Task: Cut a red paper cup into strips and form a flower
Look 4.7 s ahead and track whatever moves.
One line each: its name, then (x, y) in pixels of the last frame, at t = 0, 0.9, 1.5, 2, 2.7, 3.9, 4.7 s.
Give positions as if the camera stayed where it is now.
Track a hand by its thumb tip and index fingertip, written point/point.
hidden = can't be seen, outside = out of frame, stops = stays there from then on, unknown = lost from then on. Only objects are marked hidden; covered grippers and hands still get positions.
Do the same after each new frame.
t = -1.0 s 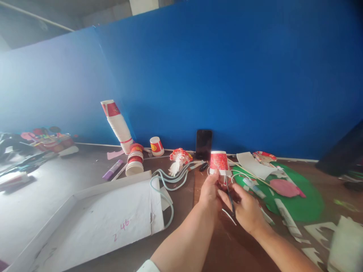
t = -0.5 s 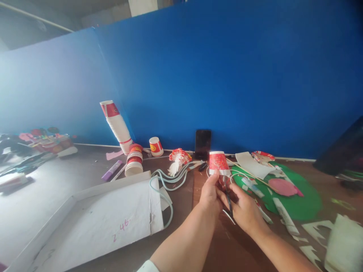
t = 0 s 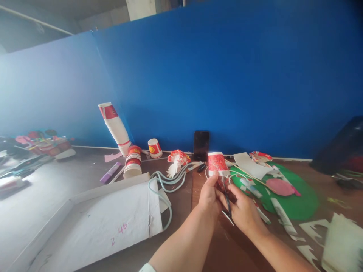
red and white paper cup with cut strips: (217, 164) (224, 166) (226, 166) (225, 166) hidden (222, 166) (216, 162)
black-handled scissors: (226, 196) (230, 193) (230, 192) (233, 190) (235, 188) (231, 189) (226, 195)
left hand: (214, 172)/(220, 179) (222, 173)/(225, 181) (220, 172)/(225, 182) (221, 175)/(228, 182) unknown
right hand: (220, 193)/(220, 192) (221, 190)/(227, 195) (221, 190)/(225, 193) (223, 189)/(226, 189) (223, 186)/(228, 190) (221, 189)/(221, 184) (218, 195)/(218, 189)

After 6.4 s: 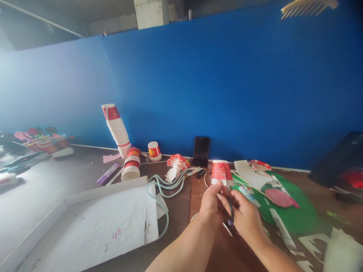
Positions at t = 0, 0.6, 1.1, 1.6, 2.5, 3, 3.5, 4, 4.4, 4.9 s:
red and white paper cup with cut strips: (221, 172) (225, 173) (225, 174) (225, 174) (224, 174) (223, 173) (215, 169) (211, 164) (210, 162) (215, 166)
black-handled scissors: (229, 196) (231, 195) (231, 196) (230, 196) (232, 196) (231, 196) (225, 203) (223, 203) (223, 199) (226, 201)
left hand: (220, 181)/(222, 189) (223, 183)/(226, 189) (223, 183)/(226, 189) (220, 182)/(225, 188) (218, 180)/(229, 195) (218, 181)/(225, 188) (212, 176)/(215, 186) (214, 172)/(214, 172) (217, 173)/(210, 164) (218, 174)/(214, 172)

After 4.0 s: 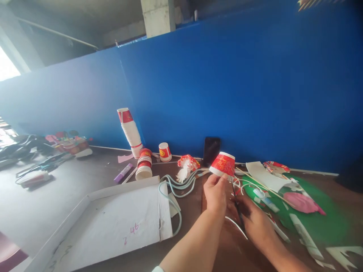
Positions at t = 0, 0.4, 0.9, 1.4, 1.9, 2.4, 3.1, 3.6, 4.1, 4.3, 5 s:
red and white paper cup with cut strips: (223, 165) (223, 163) (228, 168) (226, 169) (227, 171) (227, 170) (227, 171) (227, 170) (231, 174) (232, 174) (234, 175)
black-handled scissors: (237, 206) (237, 201) (240, 204) (239, 204) (239, 206) (239, 205) (240, 206) (240, 206) (242, 203) (243, 203) (245, 199)
left hand: (227, 174)/(227, 173) (230, 174)/(223, 165) (231, 176)/(227, 173) (228, 177)/(226, 186) (227, 178)/(227, 186) (229, 177)/(225, 184) (229, 177)/(226, 185) (227, 177)/(227, 187) (232, 181)/(233, 188) (232, 181)/(233, 187) (234, 182)/(237, 191)

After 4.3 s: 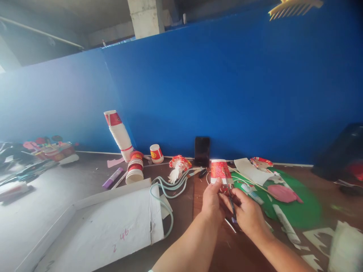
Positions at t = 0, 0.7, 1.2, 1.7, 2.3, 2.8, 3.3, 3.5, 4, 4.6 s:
red and white paper cup with cut strips: (220, 171) (222, 172) (223, 172) (224, 173) (226, 172) (225, 174) (225, 173) (223, 172) (217, 170) (211, 168)
left hand: (220, 178)/(221, 184) (222, 179)/(225, 188) (223, 179)/(224, 185) (224, 180)/(225, 186) (221, 180)/(229, 189) (221, 181)/(227, 188) (220, 179)/(229, 191) (217, 178)/(225, 191) (214, 175)/(219, 183) (210, 173)/(212, 181)

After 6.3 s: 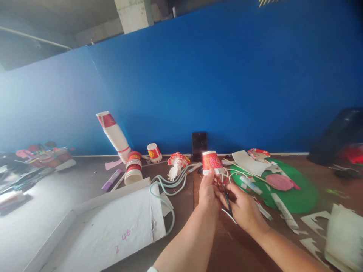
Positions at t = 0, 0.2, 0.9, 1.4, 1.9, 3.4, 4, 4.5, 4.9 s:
red and white paper cup with cut strips: (212, 162) (211, 162) (212, 163) (215, 164) (217, 164) (221, 168) (215, 164) (218, 166) (220, 168)
black-handled scissors: (226, 196) (226, 196) (224, 194) (226, 193) (228, 193) (232, 187) (230, 185) (232, 186) (234, 185)
left hand: (211, 168)/(214, 173) (212, 168)/(214, 174) (210, 168)/(217, 177) (213, 169)/(218, 176) (215, 170)/(221, 178) (222, 172)/(224, 181) (221, 170)/(222, 172) (223, 171)/(224, 179) (224, 172)/(224, 180)
right hand: (219, 194)/(222, 193) (218, 193)/(222, 194) (218, 195)/(221, 195) (219, 193)/(221, 192) (219, 192)/(223, 193) (222, 185)/(229, 194) (225, 184)/(230, 194) (226, 181)/(232, 196) (225, 181)/(232, 197)

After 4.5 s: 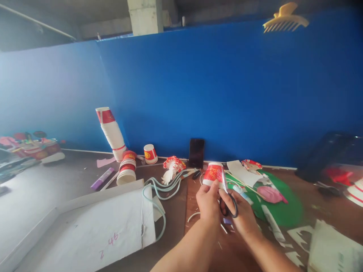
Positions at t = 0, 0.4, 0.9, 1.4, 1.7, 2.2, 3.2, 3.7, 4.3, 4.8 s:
red and white paper cup with cut strips: (214, 174) (215, 176) (215, 175) (217, 176) (217, 176) (213, 174) (209, 172) (208, 174) (219, 177) (224, 178)
black-handled scissors: (227, 195) (228, 194) (228, 194) (229, 195) (230, 195) (224, 195) (265, 221) (265, 226) (257, 224) (257, 224)
left hand: (218, 179)/(219, 187) (219, 180)/(218, 187) (220, 180)/(216, 189) (217, 180)/(218, 189) (217, 180)/(219, 187) (212, 178)/(213, 186) (203, 176)/(205, 177) (202, 175)/(205, 175) (212, 176)/(215, 174) (228, 185)/(228, 181)
right hand: (221, 190)/(226, 204) (220, 189)/(226, 206) (219, 190)/(225, 206) (220, 190)/(225, 206) (221, 189)/(224, 206) (214, 194)/(218, 199) (273, 229)/(260, 207) (283, 240)/(264, 219) (232, 167)/(226, 160) (235, 170)/(228, 165)

